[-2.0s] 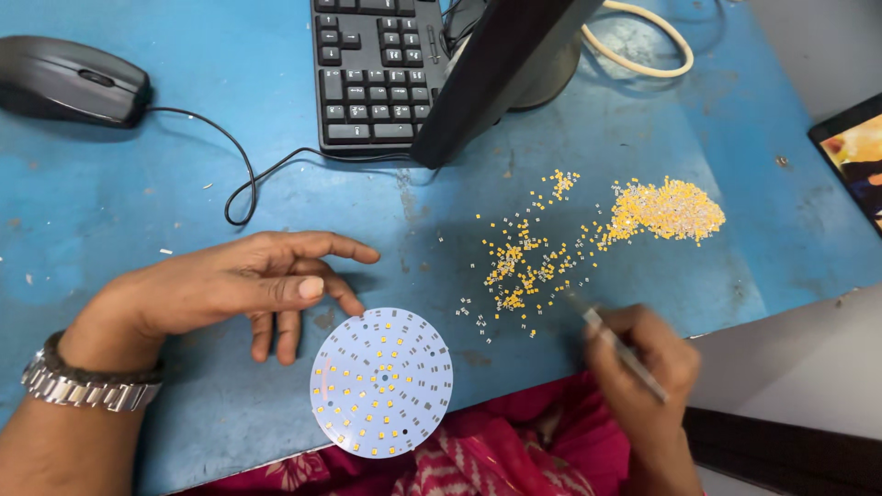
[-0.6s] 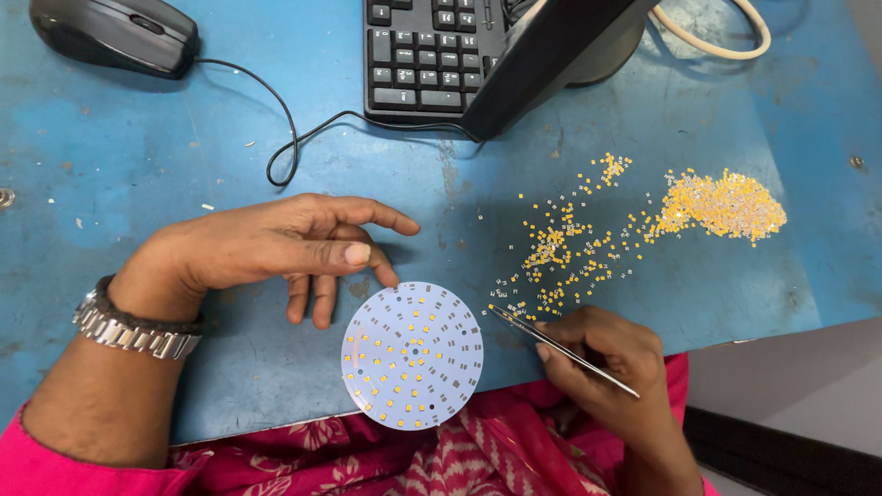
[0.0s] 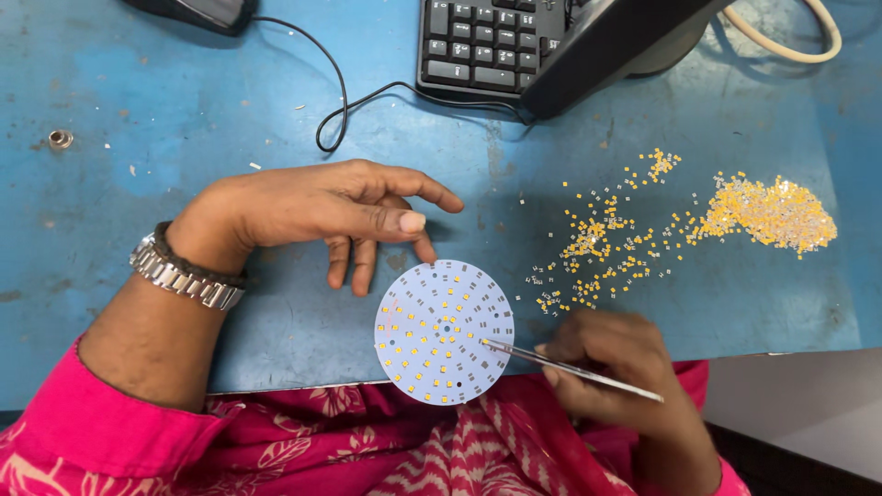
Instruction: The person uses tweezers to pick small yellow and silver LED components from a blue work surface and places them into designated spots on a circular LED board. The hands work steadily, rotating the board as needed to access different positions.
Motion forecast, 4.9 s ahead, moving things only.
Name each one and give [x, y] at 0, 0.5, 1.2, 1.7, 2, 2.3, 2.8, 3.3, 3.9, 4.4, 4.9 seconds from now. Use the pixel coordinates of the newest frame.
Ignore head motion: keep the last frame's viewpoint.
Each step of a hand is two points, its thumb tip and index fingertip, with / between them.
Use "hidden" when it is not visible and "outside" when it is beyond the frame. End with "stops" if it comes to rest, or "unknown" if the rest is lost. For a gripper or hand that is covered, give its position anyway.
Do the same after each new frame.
metal tweezers: [573, 371] [566, 380] [602, 362] [585, 372] [580, 369] [576, 386] [647, 357] [630, 359] [611, 373] [589, 379] [627, 353]
left hand: [416, 228]/[461, 205] [416, 231]/[458, 206] [401, 231]/[451, 211] [408, 229]/[454, 206] [413, 229]/[458, 208] [415, 231]/[457, 208] [399, 228]/[448, 213] [397, 230]/[448, 215] [404, 225]/[445, 208] [403, 229]/[450, 207] [394, 234]/[446, 217]
right hand: [546, 372]/[559, 363] [538, 379]/[548, 365] [573, 349]/[592, 346] [561, 369]/[569, 361] [557, 376]/[565, 363] [546, 386]/[561, 371] [618, 348]/[639, 348] [604, 354]/[627, 342] [586, 375]/[596, 364] [564, 387]/[572, 368] [604, 350]/[623, 343]

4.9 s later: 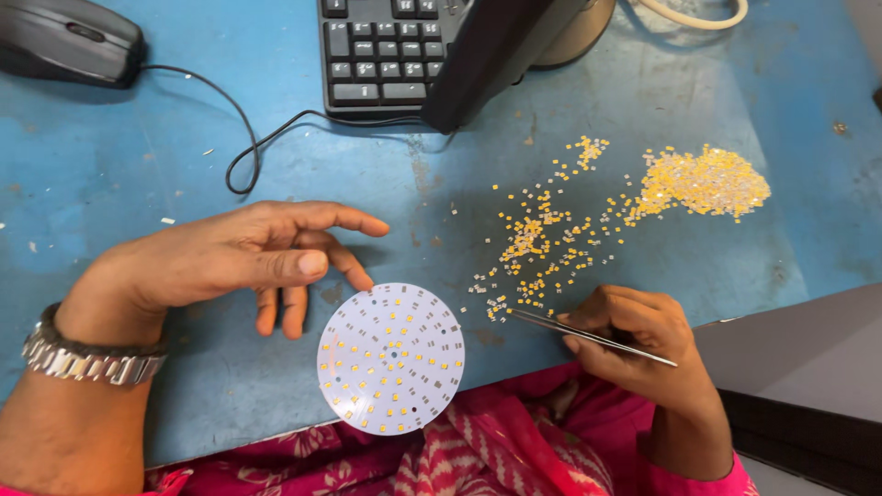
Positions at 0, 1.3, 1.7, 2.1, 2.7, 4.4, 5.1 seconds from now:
metal tweezers: [594, 338] [582, 355] [576, 368] [574, 363] [573, 362] hidden hidden
left hand: [323, 263]/[387, 233] [327, 261]/[389, 231] [327, 262]/[392, 232] [327, 260]/[392, 230] [331, 259]/[390, 227] [376, 178]/[414, 169] [369, 181]/[413, 170]
right hand: [572, 339]/[588, 329] [555, 345]/[575, 339] [548, 361]/[570, 354] stops

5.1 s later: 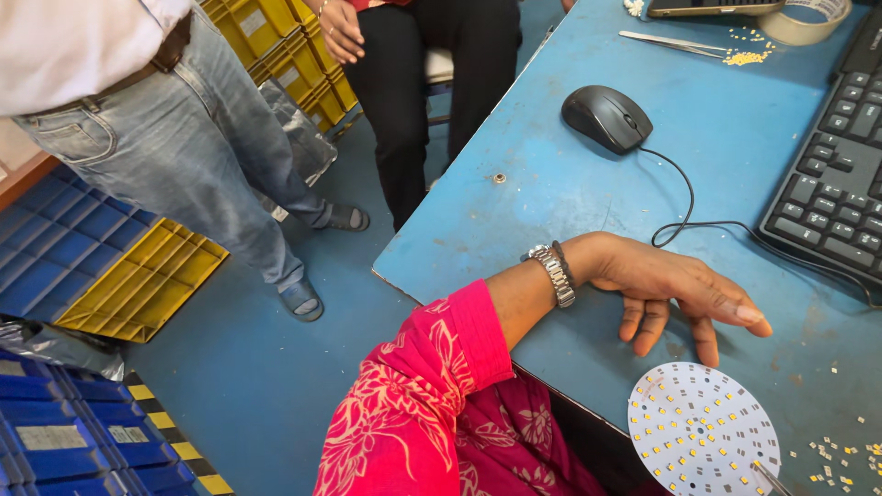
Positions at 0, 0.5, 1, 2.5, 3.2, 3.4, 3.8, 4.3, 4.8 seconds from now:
left hand: [741, 313]/[763, 327] [723, 325]/[742, 337] [712, 327]/[726, 343] [689, 326]/[715, 343] [697, 327]/[715, 340] [695, 328]/[721, 343] [687, 324]/[712, 342] [687, 324]/[712, 342] [693, 330]/[711, 340]

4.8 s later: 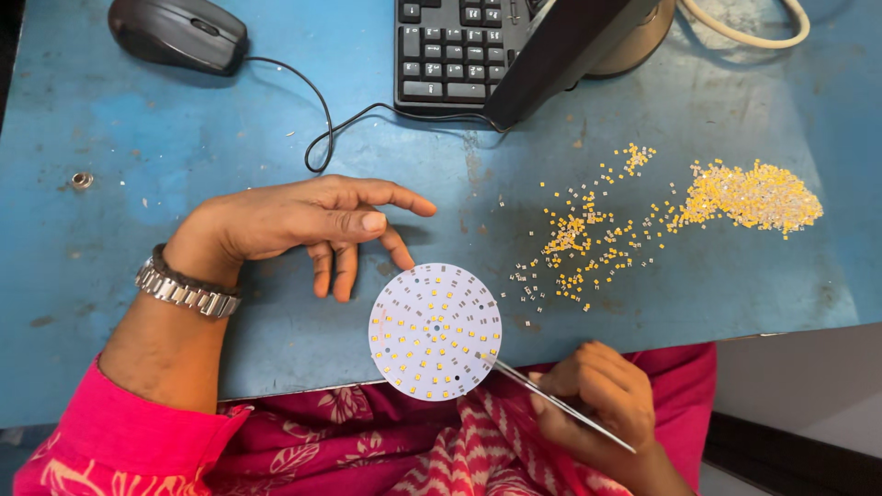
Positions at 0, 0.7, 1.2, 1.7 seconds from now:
metal tweezers: [558, 402] [602, 336] [588, 318] [601, 319]
right hand: [537, 391]/[552, 388] [579, 321]/[593, 317] [568, 306]/[585, 302] [579, 303]/[594, 298]

